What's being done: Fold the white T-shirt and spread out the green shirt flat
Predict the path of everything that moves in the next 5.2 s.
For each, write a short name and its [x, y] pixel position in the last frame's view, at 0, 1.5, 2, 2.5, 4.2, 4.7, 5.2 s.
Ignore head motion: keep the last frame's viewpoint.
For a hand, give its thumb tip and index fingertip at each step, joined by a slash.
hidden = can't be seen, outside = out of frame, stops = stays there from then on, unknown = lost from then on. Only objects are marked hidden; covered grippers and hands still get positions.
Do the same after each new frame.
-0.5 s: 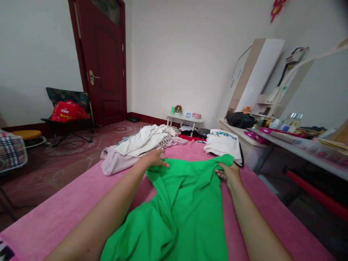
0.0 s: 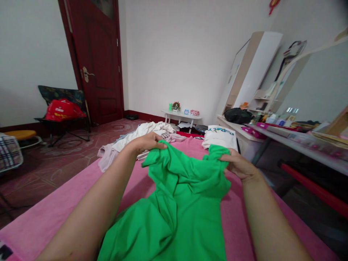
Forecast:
green shirt: [182, 203] [177, 188] [177, 205] [187, 183] [175, 178] [175, 176] [180, 176]
left hand: [166, 146]/[165, 145] [133, 181]/[147, 178] [130, 203]/[140, 197] [191, 169]/[190, 160] [173, 142]/[171, 141] [170, 131]/[170, 129] [174, 141]/[177, 134]

